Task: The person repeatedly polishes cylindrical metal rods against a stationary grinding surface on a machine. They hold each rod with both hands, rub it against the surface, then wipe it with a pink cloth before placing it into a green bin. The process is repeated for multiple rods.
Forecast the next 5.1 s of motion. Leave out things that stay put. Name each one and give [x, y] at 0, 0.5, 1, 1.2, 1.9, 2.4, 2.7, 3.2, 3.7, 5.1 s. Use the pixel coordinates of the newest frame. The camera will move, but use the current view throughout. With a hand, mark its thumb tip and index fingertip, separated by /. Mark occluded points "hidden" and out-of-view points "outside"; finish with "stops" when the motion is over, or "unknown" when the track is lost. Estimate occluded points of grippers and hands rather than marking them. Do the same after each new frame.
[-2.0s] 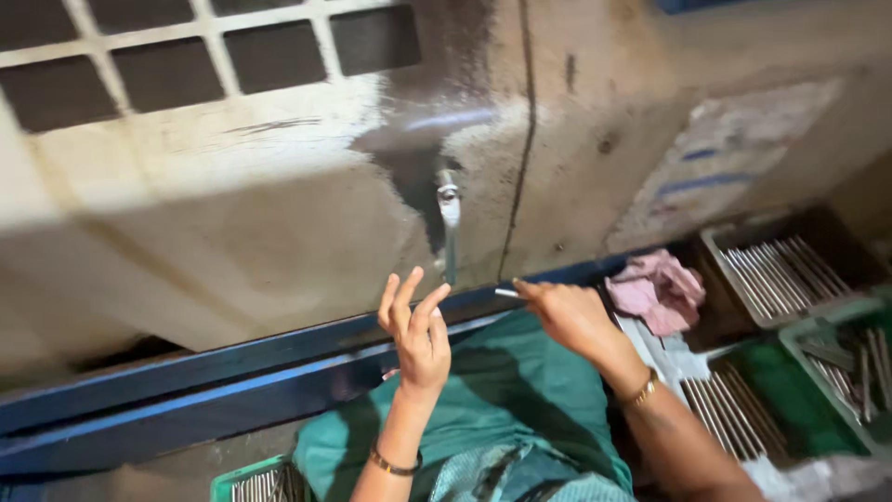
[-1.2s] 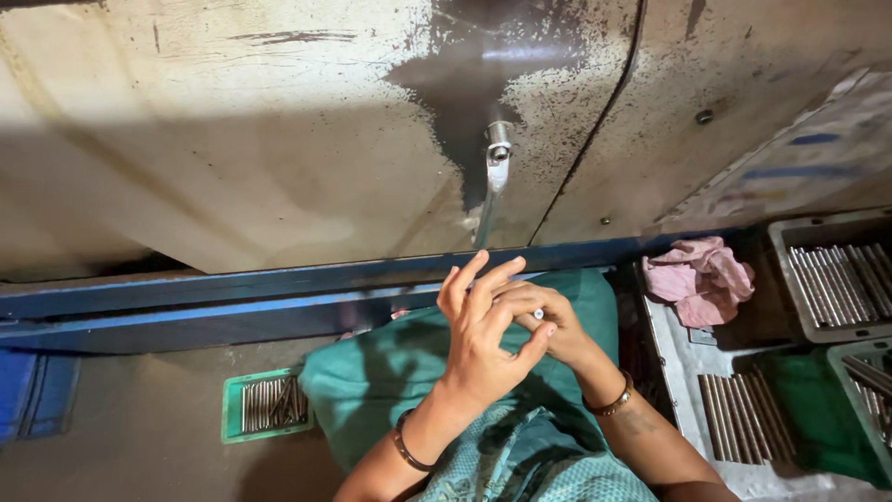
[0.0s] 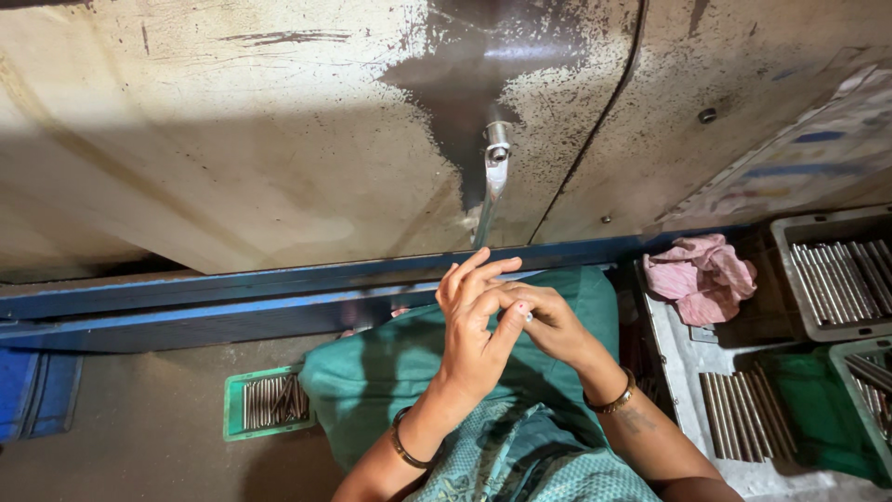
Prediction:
shiny machined steel rod: [527, 315] [571, 257] [576, 133] [580, 129] [691, 318] [731, 324] [725, 325] [640, 299] [535, 325] [521, 322]
small flat metal gauge: [702, 333] [702, 333] [702, 333] [702, 333] [698, 339] [695, 343] [694, 346] [608, 312] [510, 323] [502, 314]
left hand: [526, 305]/[524, 303] [542, 190]/[546, 145] [514, 121]/[520, 50] [516, 121]/[521, 49] [659, 302]/[688, 283] [711, 332]/[727, 324] [699, 347]/[708, 339] [595, 301]/[616, 308] [503, 289]/[510, 323] [491, 280]/[505, 311]
right hand: [507, 312]/[495, 303] [550, 268]/[541, 248] [563, 137]/[557, 101] [568, 137]/[562, 103] [693, 308]/[697, 308] [716, 328]/[738, 332] [703, 339]/[728, 341] [626, 323]/[628, 310] [550, 339]/[539, 331] [539, 334]/[530, 311]

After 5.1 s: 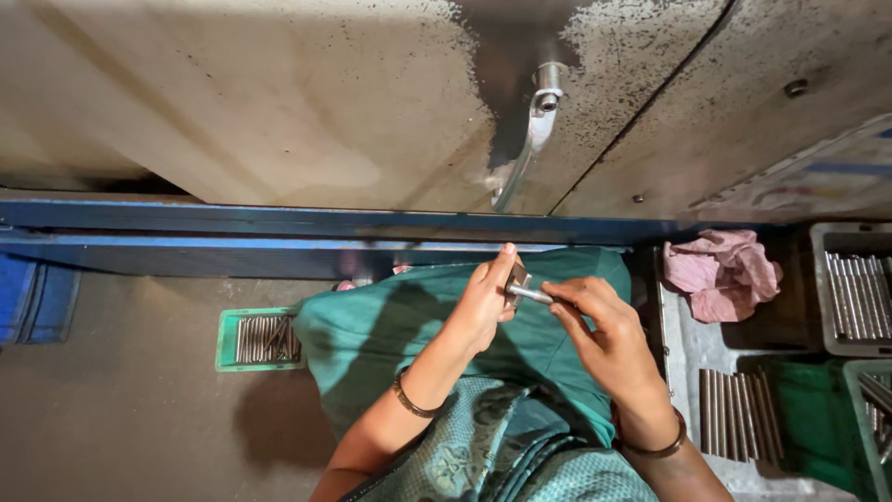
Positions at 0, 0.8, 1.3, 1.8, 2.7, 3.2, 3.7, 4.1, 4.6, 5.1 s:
shiny machined steel rod: [534, 296] [557, 345] [555, 306] [579, 297] [744, 379] [849, 353] [831, 354] [749, 287] [753, 308] hidden
pink cloth: [721, 275] [721, 275] [721, 275] [721, 275] [721, 275] [721, 275] [744, 269] [748, 281] [692, 278] [736, 280]
small flat metal gauge: [516, 284] [518, 280] [543, 291] [574, 289] [647, 290] [732, 351] stops
left hand: [505, 247]/[515, 281] [514, 243]/[517, 282] [542, 251]/[547, 297] [576, 246]/[574, 288] [677, 271]/[672, 292] [748, 332]/[739, 323] [728, 272]/[744, 264] [772, 275]/[772, 252] [732, 268]/[724, 271] [737, 318]/[762, 288]
right hand: [551, 310]/[546, 286] [586, 346]/[568, 344] [571, 315]/[559, 311] [593, 306]/[586, 315] [706, 354]/[725, 379] [820, 342]/[819, 338] [816, 356]/[832, 325] [735, 312]/[783, 274] [753, 326]/[803, 278] outside

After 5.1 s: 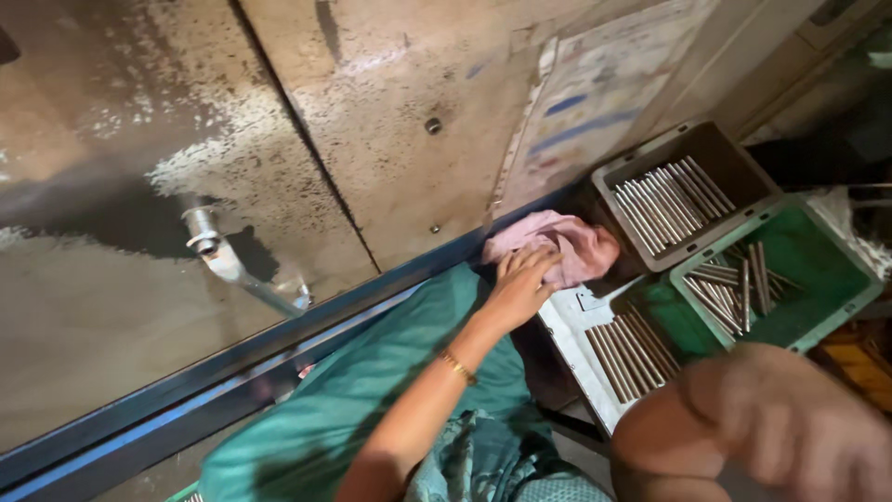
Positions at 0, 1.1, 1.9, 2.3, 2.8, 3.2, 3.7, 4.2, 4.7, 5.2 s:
shiny machined steel rod: hidden [406, 385] [394, 387] [395, 385] [392, 374] [391, 373] [566, 260] [694, 153] hidden hidden
left hand: [553, 289]/[556, 255] [400, 403]/[377, 383] [349, 388]/[370, 383] [350, 386]/[370, 381] [362, 396]/[360, 378] [377, 386]/[374, 358] [572, 272]/[557, 228] [657, 268]/[652, 211] [658, 272]/[656, 211] [582, 273]/[587, 229]
right hand: [702, 371]/[693, 364] [389, 395]/[386, 387] [382, 386]/[373, 384] [381, 383]/[374, 382] [385, 395]/[380, 396] [386, 379]/[374, 369] [570, 286]/[568, 268] [685, 171]/[690, 162] [694, 190]/[692, 190] [603, 194]/[630, 155]

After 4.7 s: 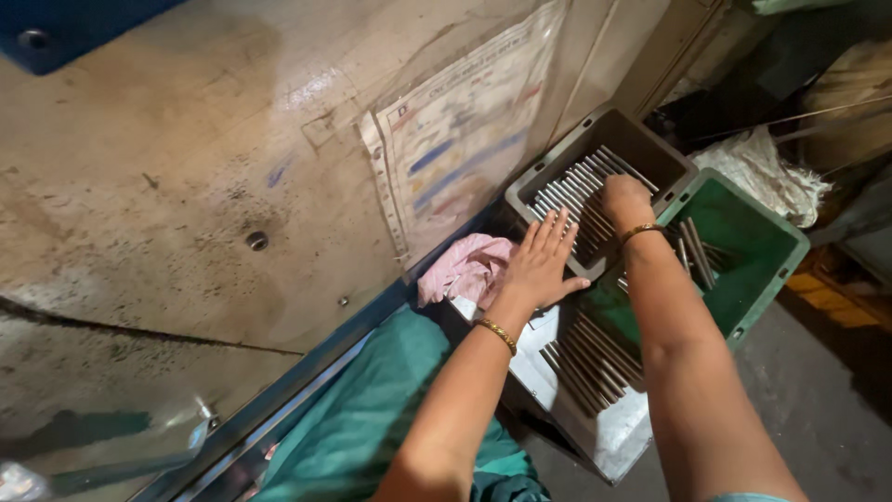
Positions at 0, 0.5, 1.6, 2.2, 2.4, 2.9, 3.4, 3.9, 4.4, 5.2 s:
pink cloth: [467, 271] [469, 269] [484, 286] [486, 292] [482, 295] [511, 328] [482, 273] stops
dull steel rod: hidden hidden hidden hidden hidden hidden hidden [549, 390] [508, 353] [286, 479]
left hand: [589, 283]/[572, 220] [513, 301]/[508, 254] [452, 269]/[464, 253] [488, 296]/[487, 305] [474, 323]/[482, 289] [437, 316]/[432, 294] [536, 386]/[530, 344] [539, 401]/[535, 365] [485, 409]/[483, 357] outside/[278, 490]
right hand: [606, 188]/[605, 187] [509, 222]/[524, 180] [424, 362]/[430, 301] [486, 329]/[476, 265] [514, 272]/[523, 222] [517, 297]/[515, 319] [547, 341]/[540, 323] [540, 398]/[538, 369] [537, 325]/[539, 304] [310, 452]/[305, 456]

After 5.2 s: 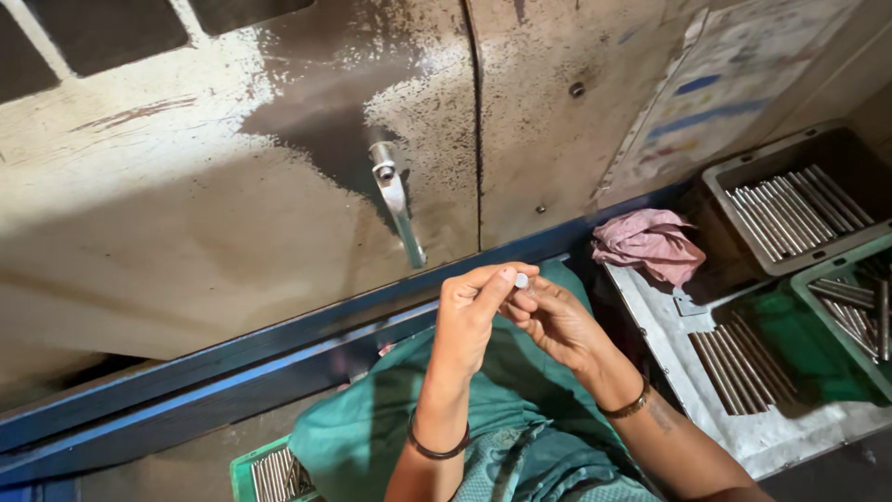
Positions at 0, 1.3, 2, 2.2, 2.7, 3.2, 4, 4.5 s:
dull steel rod: [520, 282] [509, 281] [532, 234] [519, 242] [527, 282] [498, 285] outside outside
left hand: [510, 272]/[531, 272] [485, 265]/[506, 268] [505, 295]/[509, 283] [525, 304]/[526, 293] [540, 349]/[544, 340] [544, 368]/[556, 339] [431, 59]/outside [433, 70]/outside
right hand: [526, 283]/[517, 287] [496, 296]/[504, 262] [534, 235]/[514, 204] [532, 239]/[537, 188] [540, 279]/[506, 216] [481, 307]/[457, 264] outside outside

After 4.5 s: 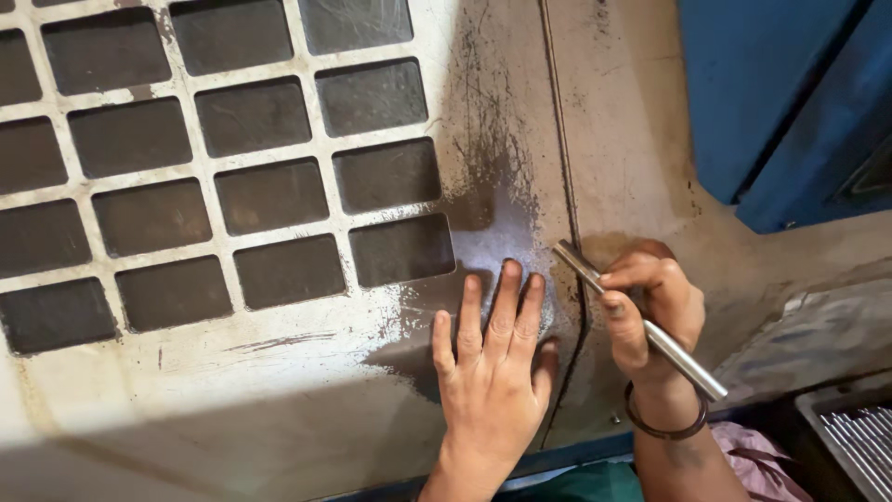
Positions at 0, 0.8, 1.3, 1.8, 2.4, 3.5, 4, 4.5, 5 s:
dull steel rod: [640, 321] [637, 292] [629, 299] [633, 295] [642, 294] [632, 300] [726, 280] [763, 275] [790, 278]
sliding machine door with grid window: [265, 286] [265, 286] [265, 286] [265, 286] [265, 286] [238, 306] [295, 267] [306, 275] [319, 301]
left hand: [551, 343]/[533, 278] [544, 344]/[534, 285] [546, 347]/[531, 287] [533, 351]/[536, 296] [501, 369]/[532, 319] [491, 416]/[525, 361] [496, 400]/[511, 362] [491, 401]/[515, 359] [500, 407]/[530, 377]
right hand: [612, 290]/[620, 279] [604, 262]/[624, 257] [598, 269]/[610, 256] [601, 267]/[616, 255] [614, 267]/[627, 251] [582, 297]/[599, 242] [695, 282]/[681, 235] [725, 269]/[710, 230] [773, 268]/[734, 226]

